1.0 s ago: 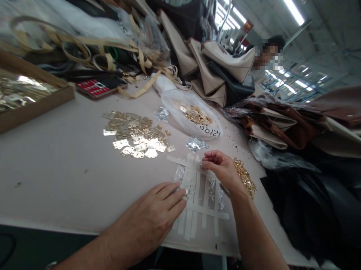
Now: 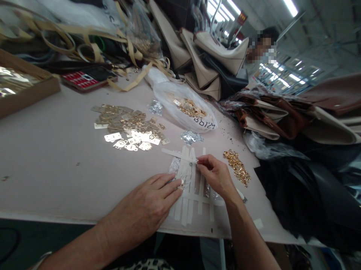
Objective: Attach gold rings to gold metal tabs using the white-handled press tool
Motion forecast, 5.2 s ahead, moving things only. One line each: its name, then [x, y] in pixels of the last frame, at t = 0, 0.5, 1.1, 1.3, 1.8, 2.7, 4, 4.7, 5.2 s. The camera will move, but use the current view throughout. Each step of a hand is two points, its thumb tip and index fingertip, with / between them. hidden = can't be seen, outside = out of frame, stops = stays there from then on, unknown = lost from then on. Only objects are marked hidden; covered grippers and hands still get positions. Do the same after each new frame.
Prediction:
white-handled press tool: [239, 194] [239, 194] [239, 194] [239, 194] [231, 192] [219, 189] [206, 186] [194, 178] [204, 183]
small silver backing plate: [197, 161] [190, 163] [179, 181] hidden hidden hidden hidden hidden hidden
right hand: [200, 166]/[197, 162] [193, 167]/[189, 163] [185, 183]/[178, 181] [187, 183]/[178, 182] [198, 176]/[194, 173] [251, 176]/[241, 177] [237, 168]/[228, 175] [185, 166]/[176, 176] [214, 162]/[207, 177]

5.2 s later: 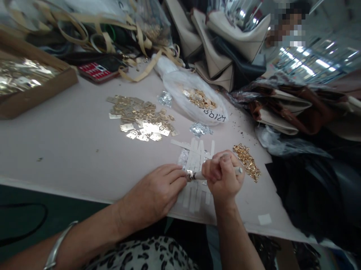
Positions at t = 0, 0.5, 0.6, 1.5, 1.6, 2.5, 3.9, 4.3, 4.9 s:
white-handled press tool: [214, 174] [249, 199] [249, 199] [216, 176] [214, 174] [229, 178] [241, 182] stops
gold metal tab: [188, 175] [196, 177] [195, 178] [192, 175] [192, 176] [191, 177] hidden hidden hidden
left hand: [180, 187]/[187, 185] [193, 183]/[189, 183] [196, 195]/[190, 194] [184, 193]/[193, 184] [184, 193]/[193, 184] [177, 185]/[180, 188] unknown
right hand: [225, 154]/[217, 169] [264, 180]/[250, 192] [267, 179]/[255, 190] [241, 161]/[236, 168] [244, 161]/[237, 166] [205, 159]/[204, 167] [237, 160]/[233, 156] [234, 149]/[231, 150] [234, 153]/[231, 151]

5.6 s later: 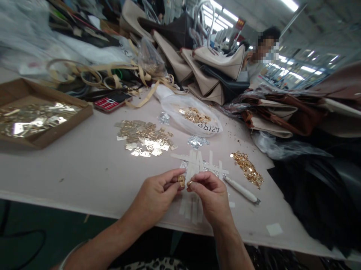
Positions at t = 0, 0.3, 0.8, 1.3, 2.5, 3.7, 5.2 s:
small silver backing plate: hidden hidden hidden hidden hidden [200, 165] [218, 180]
left hand: [183, 183]/[186, 172] [182, 184]/[187, 173] [186, 185]/[189, 176] [184, 187]/[190, 179] [187, 185]/[196, 183] [183, 195]/[191, 190] [184, 198]/[189, 193]
right hand: [190, 185]/[195, 181] [187, 187]/[192, 184] [189, 187]/[193, 185] [189, 187]/[193, 188] [192, 184]/[191, 184] [201, 169]/[199, 165] [222, 179]/[222, 177]

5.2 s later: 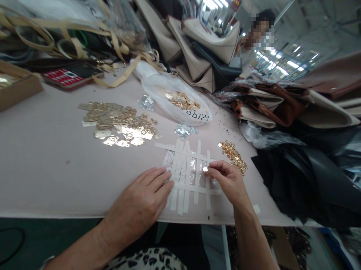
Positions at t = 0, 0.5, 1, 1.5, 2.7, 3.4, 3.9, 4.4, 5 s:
small silver backing plate: [205, 170] [206, 169] [203, 169] [177, 176] [179, 170] [178, 171] [178, 169] [180, 170] hidden
left hand: [169, 191]/[174, 185] [169, 192]/[174, 185] [169, 191]/[174, 185] [168, 191]/[174, 185] [176, 193]/[184, 183] stops
right hand: [209, 169]/[209, 167] [211, 175]/[206, 167] [205, 173]/[202, 167] [181, 177]/[176, 176] [185, 172]/[177, 169] [185, 172]/[177, 171] [185, 171]/[180, 168] [184, 175]/[180, 169] [185, 174]/[177, 174]

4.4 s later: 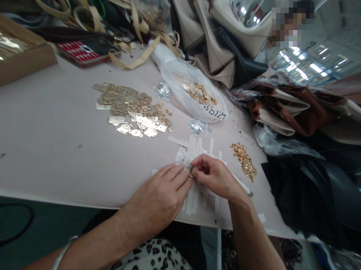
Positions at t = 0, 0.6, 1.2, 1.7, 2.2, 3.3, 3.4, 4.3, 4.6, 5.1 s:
white-handled press tool: [241, 184] [241, 184] [236, 178] [232, 173] [256, 178] [220, 174] [221, 175] [216, 177] [221, 173] [242, 189]
left hand: [185, 192]/[193, 181] [186, 193]/[194, 182] [186, 193]/[195, 182] [186, 192]/[194, 183] [186, 191]/[193, 184] [184, 195]/[194, 186] [184, 195]/[194, 186] [185, 195]/[193, 186] [183, 193]/[188, 189] [190, 177]/[198, 178]
right hand: [195, 174]/[191, 167] [197, 174]/[189, 172] [197, 172]/[190, 173] [224, 172]/[221, 165] [267, 176]/[265, 169] [253, 164]/[240, 174] [254, 165]/[240, 176] [222, 162]/[212, 177] [247, 159]/[236, 177] [257, 171]/[250, 191]

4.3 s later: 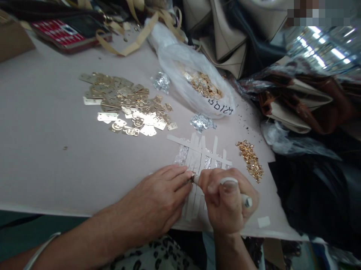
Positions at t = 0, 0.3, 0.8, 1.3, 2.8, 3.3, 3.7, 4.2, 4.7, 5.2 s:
white-handled press tool: [222, 191] [227, 184] [252, 204] [241, 203] [222, 191] [272, 234] [258, 214] [255, 191] [242, 189] [242, 189]
gold metal tab: [190, 176] [192, 177] [193, 181] [194, 185] [188, 187] [191, 186] [191, 186] hidden hidden hidden
left hand: [185, 201]/[194, 190] [183, 199]/[189, 194] [191, 181]/[201, 182] [190, 205]/[191, 206] [185, 209]/[191, 201] [182, 209]/[178, 213] [183, 205]/[193, 189] unknown
right hand: [230, 175]/[216, 191] [262, 172]/[247, 193] [273, 184]/[262, 207] [275, 188]/[263, 204] [254, 180]/[243, 196] [288, 227]/[255, 242] [225, 186]/[224, 198] [207, 170]/[213, 169] [189, 182]/[186, 180] [193, 185]/[185, 182]

